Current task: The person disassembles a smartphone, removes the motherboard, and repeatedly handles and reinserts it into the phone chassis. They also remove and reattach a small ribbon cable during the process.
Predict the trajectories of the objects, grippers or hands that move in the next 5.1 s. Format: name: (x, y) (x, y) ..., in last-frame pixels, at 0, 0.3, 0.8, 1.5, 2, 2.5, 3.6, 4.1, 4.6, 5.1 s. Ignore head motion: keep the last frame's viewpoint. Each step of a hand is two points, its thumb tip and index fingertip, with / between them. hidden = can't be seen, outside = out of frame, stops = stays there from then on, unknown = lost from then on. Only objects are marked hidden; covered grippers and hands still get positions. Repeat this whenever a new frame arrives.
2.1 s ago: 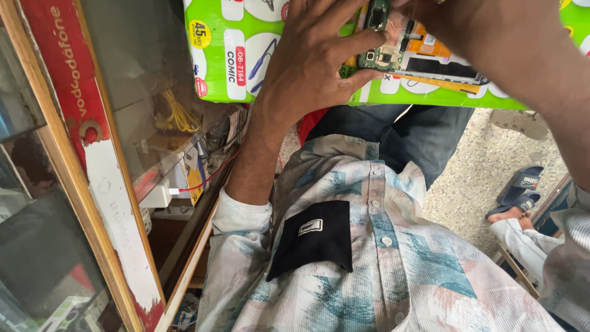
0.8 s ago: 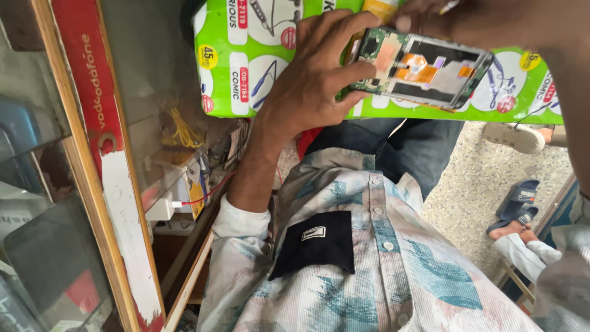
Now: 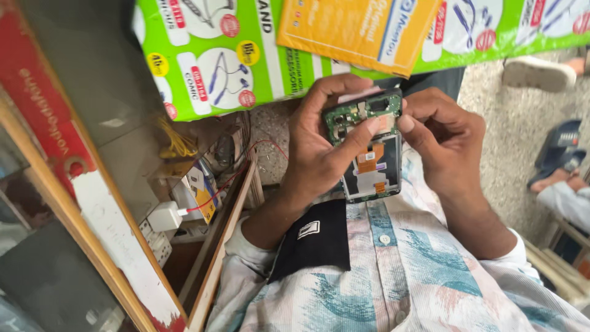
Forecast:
open black smartphone chassis: (367, 146) (381, 175) (395, 191) (398, 191) (399, 188) (388, 180) (395, 178) (399, 178) stops
green motherboard with copper shield: (365, 120) (384, 154) (397, 189) (400, 189) (403, 180) (395, 155) (405, 152) (410, 152) (428, 161) (458, 150)
left hand: (378, 124)/(362, 90) (396, 159)/(392, 127) (411, 193)/(416, 161) (422, 193)/(420, 164) (419, 188)/(421, 161) (393, 165)/(406, 111) (389, 175)/(402, 106) (391, 183)/(414, 117) (387, 182)/(420, 116) (387, 159)/(423, 125)
right hand: (402, 120)/(400, 118) (427, 155)/(434, 135) (433, 178)/(437, 163) (435, 183)/(438, 168) (435, 174)/(439, 158) (413, 177)/(440, 148) (413, 173)/(442, 134) (416, 171)/(433, 142) (450, 162)/(465, 151) (475, 152)/(498, 129)

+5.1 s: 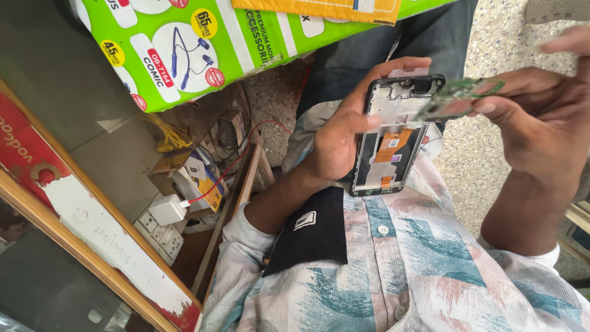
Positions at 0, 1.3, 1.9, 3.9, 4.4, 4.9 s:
open black smartphone chassis: (392, 136) (399, 141) (397, 141) (337, 133) (338, 133) (338, 138)
green motherboard with copper shield: (458, 99) (419, 109) (412, 110) outside stops
left hand: (372, 120)/(413, 74) (396, 137)/(418, 82) (397, 133)/(413, 82) (322, 99)/(340, 58) (325, 99)/(343, 62) (317, 97)/(341, 54)
right hand: (480, 98)/(507, 65) (449, 104)/(464, 87) (442, 109)/(458, 102) unknown

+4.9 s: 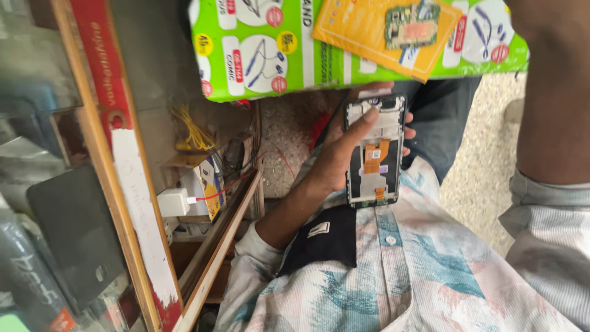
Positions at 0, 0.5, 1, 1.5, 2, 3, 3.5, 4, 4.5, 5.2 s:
open black smartphone chassis: (375, 151) (389, 161) (393, 166) (396, 168) (400, 167) (400, 167) (402, 168) (416, 170) (407, 166) (405, 165)
small square metal phone component: hidden (421, 122) (418, 128) (421, 129) (425, 130) (428, 130) (427, 129) (432, 131) (436, 132) (434, 127)
left hand: (370, 112)/(390, 88) (393, 129)/(412, 107) (405, 145)/(420, 127) (410, 148)/(424, 133) (417, 151)/(427, 125) (421, 155)/(431, 128) (424, 154)/(431, 124) (436, 176)/(446, 131) (428, 160)/(441, 128) (425, 148)/(437, 117)

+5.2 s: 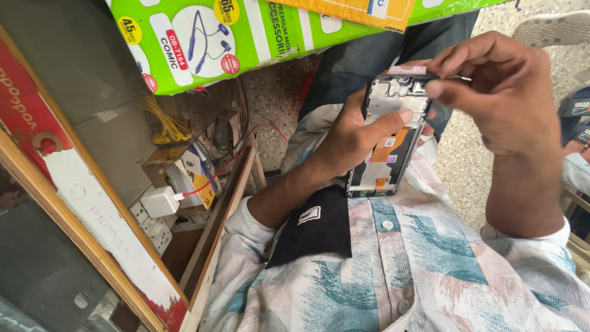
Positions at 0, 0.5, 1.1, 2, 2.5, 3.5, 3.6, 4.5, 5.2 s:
open black smartphone chassis: (389, 136) (389, 141) (394, 151) (383, 149) (386, 146) (397, 147) (398, 147) (406, 152) (411, 152)
green motherboard with copper shield: hidden hidden hidden hidden hidden (418, 111) (420, 112) (418, 122) (419, 125)
small square metal phone component: (419, 87) (421, 82) (426, 93) (409, 97) (413, 94) hidden hidden hidden hidden
left hand: (409, 115)/(422, 73) (402, 107)/(416, 65) (412, 123)/(411, 67) (393, 159)/(387, 57) (402, 170)/(388, 56) (419, 168)/(426, 77) (421, 167)/(420, 80) (426, 155)/(439, 83) (432, 155)/(453, 96)
right hand: (437, 88)/(452, 69) (442, 84)/(448, 65) (437, 103)/(449, 86) unknown

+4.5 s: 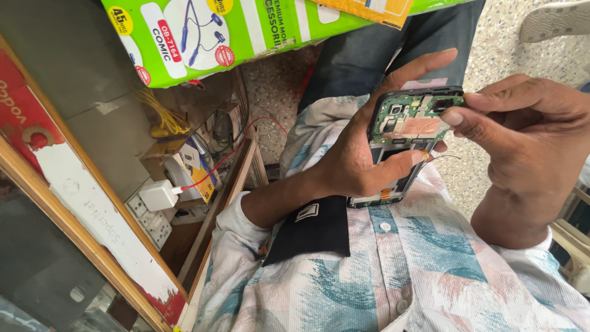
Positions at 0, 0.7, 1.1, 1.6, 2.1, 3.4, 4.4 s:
green motherboard with copper shield: (416, 118) (416, 122) (410, 119) (410, 129) (414, 136) (406, 144) (401, 154)
small square metal phone component: hidden hidden (433, 110) (433, 119) (439, 126) hidden hidden
left hand: (422, 153)/(437, 79) (428, 153)/(451, 93) (426, 133)/(444, 81) (427, 143)/(442, 85) (432, 151)/(445, 94) (437, 149)/(447, 94) (438, 157)/(444, 105)
right hand: (455, 113)/(476, 110) (455, 114)/(480, 110) (449, 115)/(462, 99) (457, 131)/(461, 107) (459, 132)/(464, 112) (447, 133)/(460, 108) (451, 149)/(457, 123)

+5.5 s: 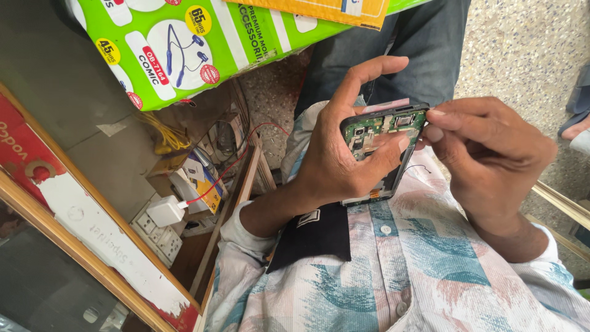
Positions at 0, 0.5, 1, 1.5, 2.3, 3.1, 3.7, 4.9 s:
open black smartphone chassis: (380, 152) (385, 150) (385, 151) (382, 153) (395, 137) (400, 147) (391, 143) (375, 150)
green motherboard with copper shield: (383, 132) (394, 133) (402, 133) (403, 130) (399, 132) (400, 145) (391, 143) (372, 123)
left hand: (403, 142)/(395, 68) (354, 102)/(394, 66) (349, 103)/(397, 68) (346, 104)/(397, 67) (412, 139)/(407, 57) (418, 150)/(415, 72) (426, 142)/(428, 112) (393, 123)/(401, 93)
right hand: (436, 127)/(437, 117) (432, 137)/(445, 119) (436, 130)/(458, 112) (434, 131)/(454, 114) (435, 128)/(444, 124) (444, 124)/(451, 110) (434, 130)/(443, 108) (421, 126)/(426, 106)

